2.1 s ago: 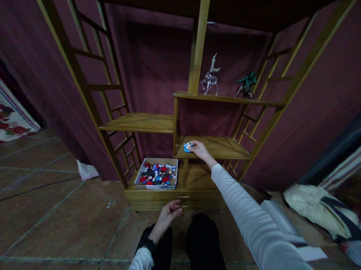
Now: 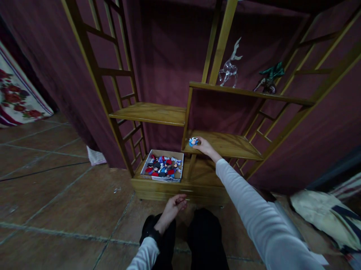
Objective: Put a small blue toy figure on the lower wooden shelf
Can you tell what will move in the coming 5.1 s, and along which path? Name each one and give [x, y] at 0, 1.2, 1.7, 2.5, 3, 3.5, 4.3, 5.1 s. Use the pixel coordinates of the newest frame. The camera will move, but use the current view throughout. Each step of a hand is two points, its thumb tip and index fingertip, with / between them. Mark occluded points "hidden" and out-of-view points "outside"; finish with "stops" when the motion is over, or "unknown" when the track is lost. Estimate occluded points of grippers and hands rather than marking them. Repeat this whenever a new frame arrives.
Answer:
left hand: [187, 202]/[187, 197] [187, 202]/[187, 198] [187, 202]/[187, 197] [187, 202]/[187, 198] [187, 202]/[187, 197] [187, 202]/[186, 198] [176, 198]/[177, 194] [151, 171]/[147, 170]
right hand: [193, 147]/[193, 139] [191, 148]/[192, 139] [192, 148]/[192, 138] [192, 148]/[193, 138] [192, 148]/[193, 138] [192, 148]/[193, 138] [200, 141]/[203, 133] [171, 170]/[168, 170]

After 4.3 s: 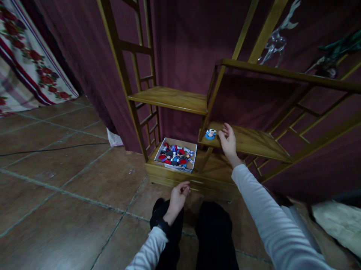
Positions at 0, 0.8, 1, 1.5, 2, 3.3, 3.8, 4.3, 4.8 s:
left hand: [189, 188]/[190, 184] [164, 158]/[161, 156] [162, 157]/[159, 155] [163, 157]/[161, 153] [172, 157]/[172, 156] unknown
right hand: [221, 132]/[225, 124] [185, 160]/[181, 159] [178, 158]/[177, 158] [175, 161]/[175, 156] [182, 158]/[181, 155] [190, 157]/[193, 157] stops

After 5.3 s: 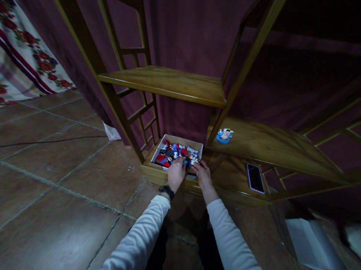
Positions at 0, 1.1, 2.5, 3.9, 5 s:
small white and blue toy figure: [195, 161] [205, 210] stops
round blue figure base: [185, 163] [193, 211] [195, 214] [198, 212] [199, 213]
left hand: [185, 166]/[186, 162] [191, 215]/[194, 206] [195, 223]/[199, 209] [197, 218]/[196, 209] [196, 210]/[196, 211]
right hand: [195, 163]/[197, 161] [209, 218]/[209, 207] [205, 218]/[205, 208] [210, 218]/[209, 207] [205, 217]/[207, 208]

